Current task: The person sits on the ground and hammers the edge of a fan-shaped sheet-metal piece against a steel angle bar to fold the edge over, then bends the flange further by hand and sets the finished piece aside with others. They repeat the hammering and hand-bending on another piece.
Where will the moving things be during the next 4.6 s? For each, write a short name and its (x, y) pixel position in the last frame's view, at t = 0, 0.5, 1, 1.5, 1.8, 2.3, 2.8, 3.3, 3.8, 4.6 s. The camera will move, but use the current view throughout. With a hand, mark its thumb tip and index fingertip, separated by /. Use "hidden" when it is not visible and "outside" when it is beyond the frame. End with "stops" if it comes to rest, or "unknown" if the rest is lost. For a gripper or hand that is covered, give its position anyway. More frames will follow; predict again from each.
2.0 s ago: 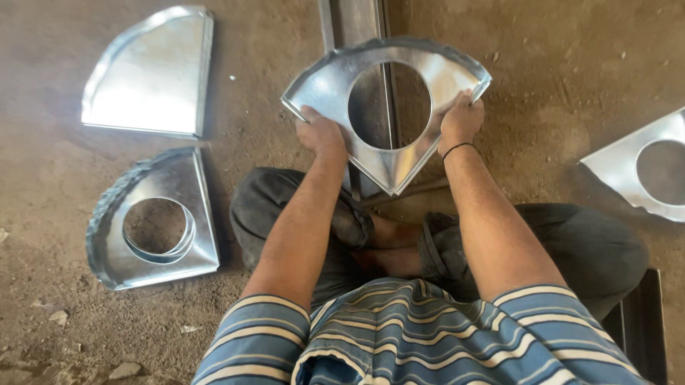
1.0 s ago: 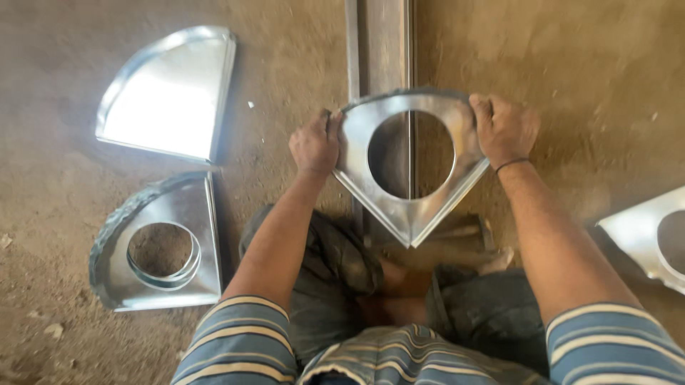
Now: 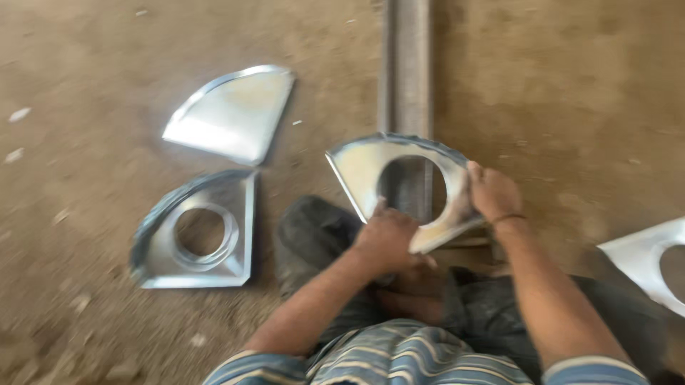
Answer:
fan-shaped sheet-metal piece with round hole: (407, 192) (210, 218) (198, 231) (204, 227) stops
fan-shaped sheet-metal piece with round hole: (661, 265) (674, 265) outside outside outside (615, 176) (413, 204) (413, 201) (431, 180) (428, 167)
left hand: (431, 263)/(415, 229) (268, 242)/(240, 240) (256, 235)/(222, 233) (468, 238)/(467, 205) (474, 224)/(462, 197) (467, 156)/(466, 167) (371, 198)/(386, 193) (353, 192)/(372, 187) (370, 189)/(350, 181) (371, 138)/(362, 142)
right hand: (471, 162)/(476, 182) (488, 196)/(500, 191) (486, 216)/(497, 206) (632, 258)/(622, 246) (621, 253)/(627, 254) (661, 216)/(646, 211) (440, 247)/(460, 222) (449, 249)/(461, 224) (510, 185)/(508, 176) (474, 130)/(487, 137)

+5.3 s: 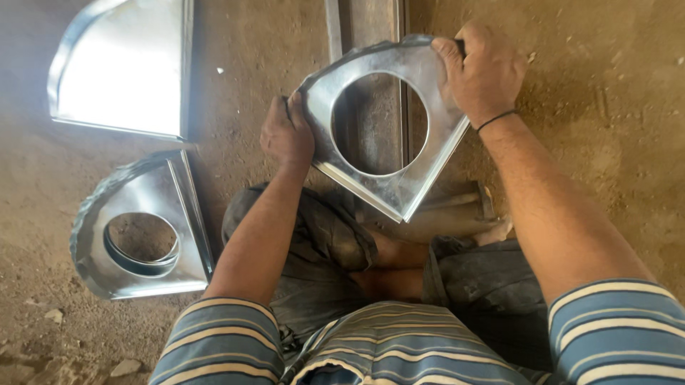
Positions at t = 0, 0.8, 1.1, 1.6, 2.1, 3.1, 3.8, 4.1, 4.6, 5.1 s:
fan-shaped sheet-metal piece with round hole: (381, 125) (375, 119) (390, 158) outside outside (290, 97) (286, 103) (288, 107) (300, 142) (309, 155)
wooden-handled hammer: (458, 200) (458, 200) (458, 200) (458, 200) (458, 200) (463, 237) (398, 212) (403, 209) (417, 194) (397, 216)
long steel channel bar: (369, 86) (369, 86) (369, 86) (369, 86) (365, 143) (342, 126) stops
left hand: (296, 96)/(290, 108) (225, 200)/(286, 152) (366, 186)/(371, 162) unknown
right hand: (437, 43)/(463, 47) (452, 143)/(450, 146) (449, 198)/(449, 194) outside/(608, 376) (425, 267)/(411, 277) (457, 214)/(463, 206) (399, 238)/(400, 243) (404, 233)/(403, 241) (412, 227)/(408, 234) (398, 236)/(404, 233)

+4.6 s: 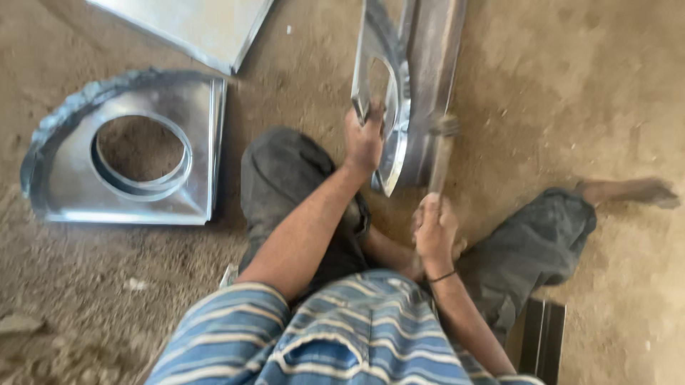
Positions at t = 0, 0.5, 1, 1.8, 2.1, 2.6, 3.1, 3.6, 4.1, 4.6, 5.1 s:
fan-shaped sheet-metal piece with round hole: (381, 94) (383, 107) (383, 115) (391, 131) (392, 137) (390, 147) (385, 158) (377, 167) (371, 176) (365, 184) (362, 187)
wooden-handled hammer: (438, 173) (421, 186) (439, 177) (425, 179) (435, 179) (430, 174) (423, 175) (435, 171) (415, 176) (433, 165) (418, 173)
left hand: (375, 103)/(378, 119) (374, 109)/(378, 127) (374, 113)/(379, 131) (385, 103)/(388, 130) (394, 108)/(389, 137) (402, 107)/(396, 136) (404, 113)/(395, 143) (398, 119)/(392, 150) (394, 129)/(386, 159) (389, 136)/(384, 166) (389, 139)/(381, 170)
right hand: (429, 200)/(418, 211) (423, 200)/(419, 205) (430, 199)/(418, 212) (432, 196)/(424, 210) (431, 197)/(422, 211) (422, 199)/(417, 212) (425, 193)/(416, 209) (429, 193)/(417, 209) (421, 191)/(417, 203) (424, 188)/(415, 202) (417, 191)/(409, 206)

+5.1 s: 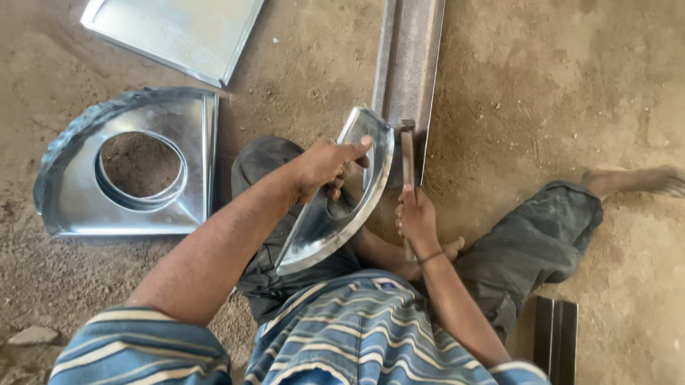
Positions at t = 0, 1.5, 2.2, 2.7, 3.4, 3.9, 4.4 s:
fan-shaped sheet-metal piece with round hole: (344, 190) (366, 164) (372, 140) (369, 115) (367, 104) (363, 88) (363, 100)
wooden-handled hammer: (408, 173) (412, 183) (425, 185) (410, 188) (423, 180) (405, 193) (421, 195)
left hand: (366, 142)/(363, 173) (383, 139)/(376, 153) (378, 133)/(372, 153) (368, 127)/(372, 135) (372, 119)/(374, 119) (366, 114)/(367, 106) (363, 109)/(365, 104)
right hand: (407, 191)/(400, 206) (413, 206)/(408, 224) (420, 208)/(414, 222) (411, 207)/(413, 219) (419, 208)/(414, 222) (410, 212)/(410, 222) (414, 217)/(411, 230)

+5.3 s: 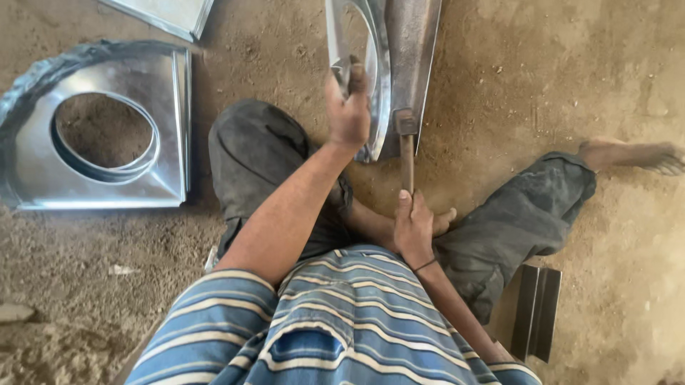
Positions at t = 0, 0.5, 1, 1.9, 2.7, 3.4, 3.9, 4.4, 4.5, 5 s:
fan-shaped sheet-metal piece with round hole: (101, 129) (101, 129) (101, 129) (101, 129) (101, 129) (101, 129) (101, 129) (106, 125) (107, 125) (113, 121)
fan-shaped sheet-metal piece with round hole: (361, 59) (367, 78) (369, 107) (352, 134) (343, 144) (336, 153) (422, 5) (526, 78) (522, 73) (522, 73)
wooden-handled hammer: (407, 166) (411, 141) (403, 141) (399, 137) (406, 129) (396, 147) (364, 191) (371, 188) (372, 187) (380, 184)
left hand: (358, 67)/(361, 68) (356, 75)/(361, 89) (373, 70)/(369, 96) (367, 77)/(362, 110) (364, 87)/(359, 123) (357, 95)/(356, 128) (424, 9)/(432, 6) (528, 82)/(523, 90) (515, 95)/(502, 112) (198, 116)/(163, 107)
right hand: (404, 190)/(404, 200) (407, 169)/(401, 182) (405, 160)/(406, 170) (400, 153)/(399, 166) (401, 151)/(397, 166) (397, 167)/(392, 179) (372, 219)/(368, 220) (369, 219)/(364, 219) (371, 220)/(367, 223) (378, 205)/(384, 216)

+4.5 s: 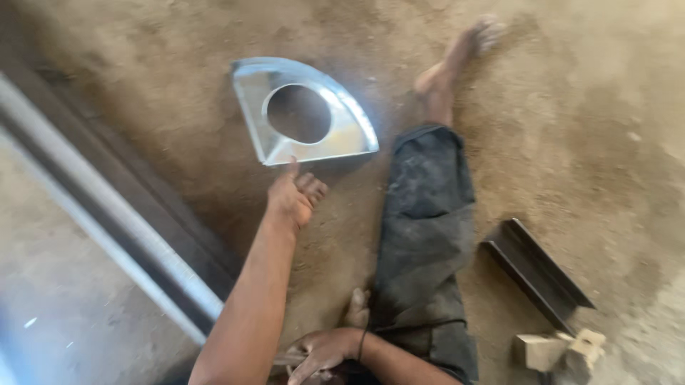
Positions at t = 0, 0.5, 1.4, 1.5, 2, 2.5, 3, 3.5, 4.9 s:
fan-shaped sheet-metal piece with round hole: outside outside outside (85, 376) (77, 361) (42, 360) (34, 373) (53, 379) (83, 378)
wooden-handled hammer: (276, 337) (279, 328) (275, 312) (276, 322) (272, 329) (264, 331) (260, 330) (250, 309) (238, 314)
left hand: (290, 156)/(306, 165) outside outside outside (140, 356)/(123, 318) (82, 320)/(115, 316) (95, 353)/(125, 333) (99, 344)/(126, 330) (106, 343)/(145, 341)
right hand: (292, 384)/(298, 378) (294, 348)/(311, 348) (288, 350)/(297, 341) (288, 351)/(297, 342) (286, 356)/(296, 350) (278, 363)/(290, 361) (280, 347)/(295, 349) (266, 342)/(279, 347) (252, 335)/(266, 341)

